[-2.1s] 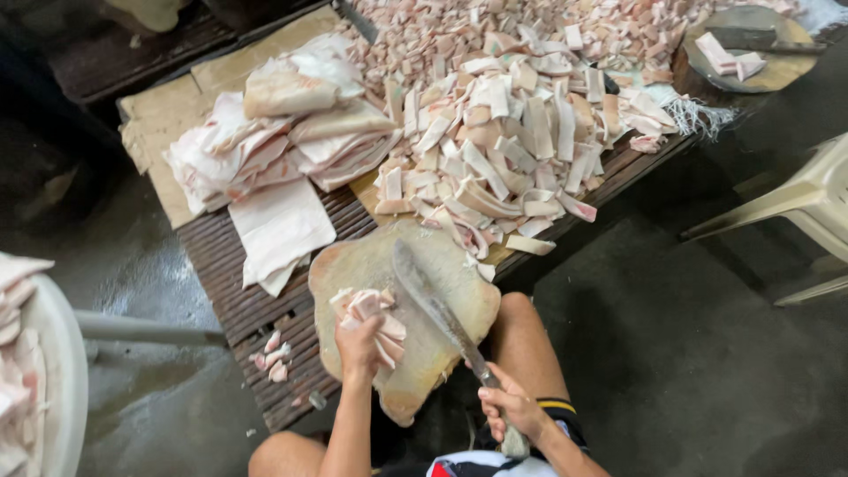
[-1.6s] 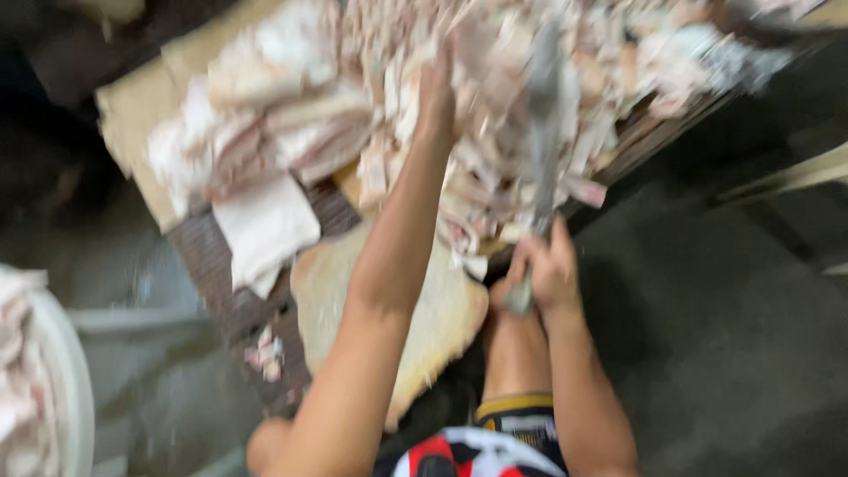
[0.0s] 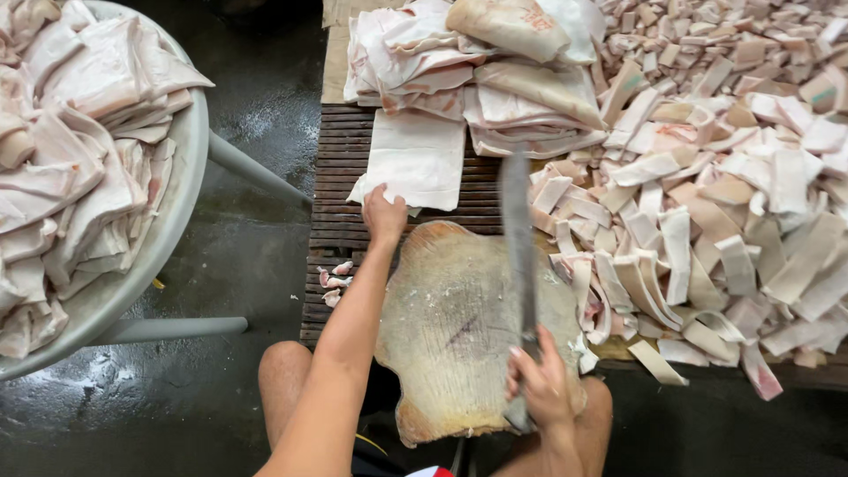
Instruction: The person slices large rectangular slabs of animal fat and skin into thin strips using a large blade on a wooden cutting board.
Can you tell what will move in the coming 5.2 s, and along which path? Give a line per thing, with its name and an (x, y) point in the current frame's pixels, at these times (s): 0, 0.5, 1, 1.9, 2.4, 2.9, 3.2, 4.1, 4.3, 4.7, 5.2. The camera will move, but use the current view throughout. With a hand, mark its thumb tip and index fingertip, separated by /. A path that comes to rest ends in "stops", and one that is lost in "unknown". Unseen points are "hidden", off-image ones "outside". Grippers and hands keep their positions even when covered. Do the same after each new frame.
large machete-like knife: (522, 278) (457, 220) (466, 212) (477, 282) (529, 346) (559, 355) (495, 334) (472, 336) (471, 347) (465, 359) (465, 346)
large rectangular pork skin slab: (416, 162) (414, 181) (418, 173) (408, 231) (407, 364) (461, 373) (465, 354) (446, 360) (448, 361) (435, 382) (416, 386)
left hand: (403, 195)/(384, 183) (406, 202)/(364, 196) (415, 196)/(378, 189) (438, 226)/(432, 222) (394, 343)/(399, 324) (452, 296)/(470, 282) (427, 313)/(422, 297) (412, 337)/(406, 303) (412, 306)/(402, 286) (394, 319)/(388, 317) (381, 328)/(371, 325)
right hand: (516, 352)/(529, 321) (466, 292)/(477, 262) (468, 294)/(482, 264) (471, 338)/(484, 313) (520, 425)/(530, 396) (541, 465)/(559, 428) (496, 433)/(511, 396) (480, 445)/(489, 412) (481, 456)/(491, 421) (483, 476)/(492, 438) (483, 463)/(492, 435)

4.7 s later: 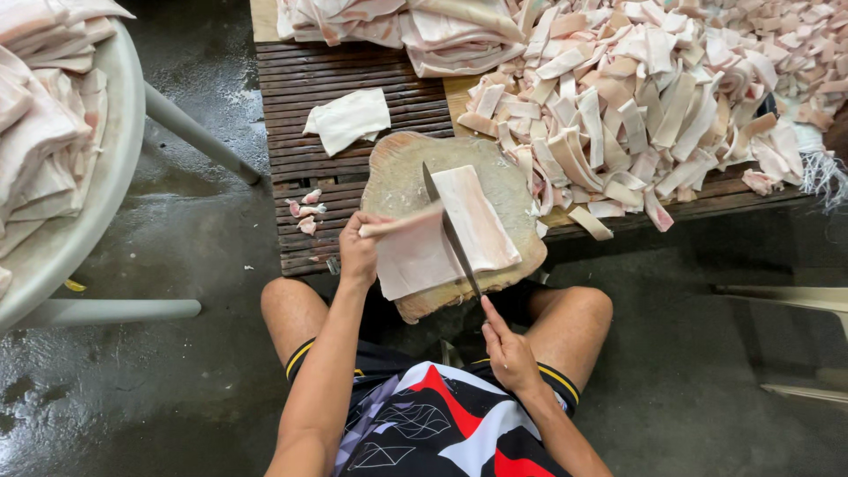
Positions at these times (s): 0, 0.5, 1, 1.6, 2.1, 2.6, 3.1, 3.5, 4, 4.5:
large machete-like knife: (453, 238) (451, 227) (498, 199) (463, 199) (548, 134) (485, 197) (453, 203) (556, 139) (464, 215) (429, 212)
large rectangular pork skin slab: (437, 241) (420, 252) (429, 249) (420, 238) (430, 233) (418, 233) (425, 227) (423, 236) (420, 245) (425, 231)
long narrow pork skin piece: hidden (478, 213) (525, 181) (511, 170) stops
left hand: (382, 226)/(378, 223) (372, 236)/(364, 231) (380, 247)/(379, 237) (382, 223)/(380, 213) (388, 228)/(391, 215) (382, 225)/(384, 214) (389, 225)/(390, 214) (396, 226)/(395, 214) (399, 221)/(397, 210) (402, 218)/(399, 215)
right hand: (486, 328)/(487, 296) (484, 320)/(487, 291) (513, 279)/(520, 250) (484, 295)/(490, 264) (535, 312)/(550, 278) (506, 291)/(510, 259) (481, 301)/(483, 272) (528, 313)/(543, 272) (483, 296)/(486, 266) (464, 310)/(465, 284)

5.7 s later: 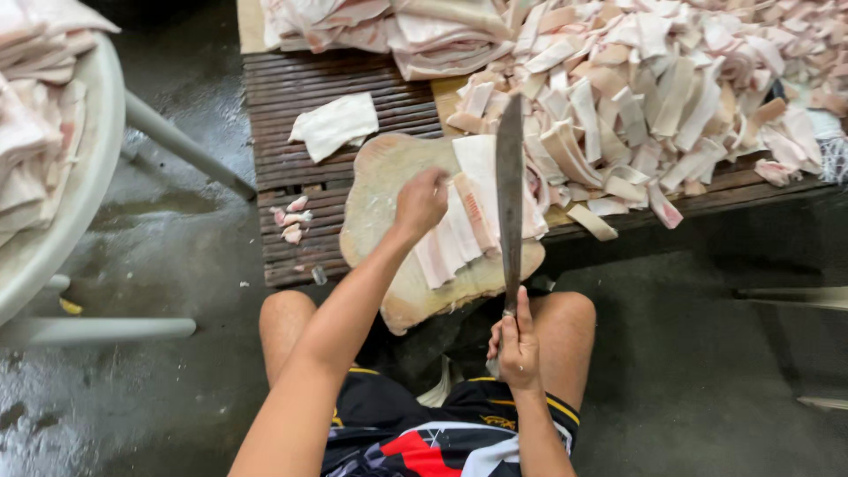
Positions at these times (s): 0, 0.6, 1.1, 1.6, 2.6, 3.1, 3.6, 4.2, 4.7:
large machete-like knife: (510, 212) (544, 213) (420, 256) (439, 225) (446, 189) (426, 218) (402, 230) (438, 214) (401, 236)
long narrow pork skin piece: (490, 183) (514, 182) (338, 238) (365, 282) (386, 269) (385, 264) (389, 266) (398, 253) (391, 254)
left hand: (447, 190)/(447, 177) (486, 156)/(483, 154) (341, 208)/(340, 195) (337, 286)/(338, 276) (371, 265)/(372, 255) (361, 271)/(364, 260) (366, 265)/(369, 257) (384, 248)/(392, 239) (379, 245)/(377, 240)
right hand: (504, 321)/(520, 288) (528, 300)/(547, 274) (472, 344)/(470, 311) (472, 330)/(475, 294) (478, 317)/(481, 279) (460, 320)/(459, 289) (451, 336)/(452, 305) (470, 319)/(474, 284) (446, 339)/(443, 311)

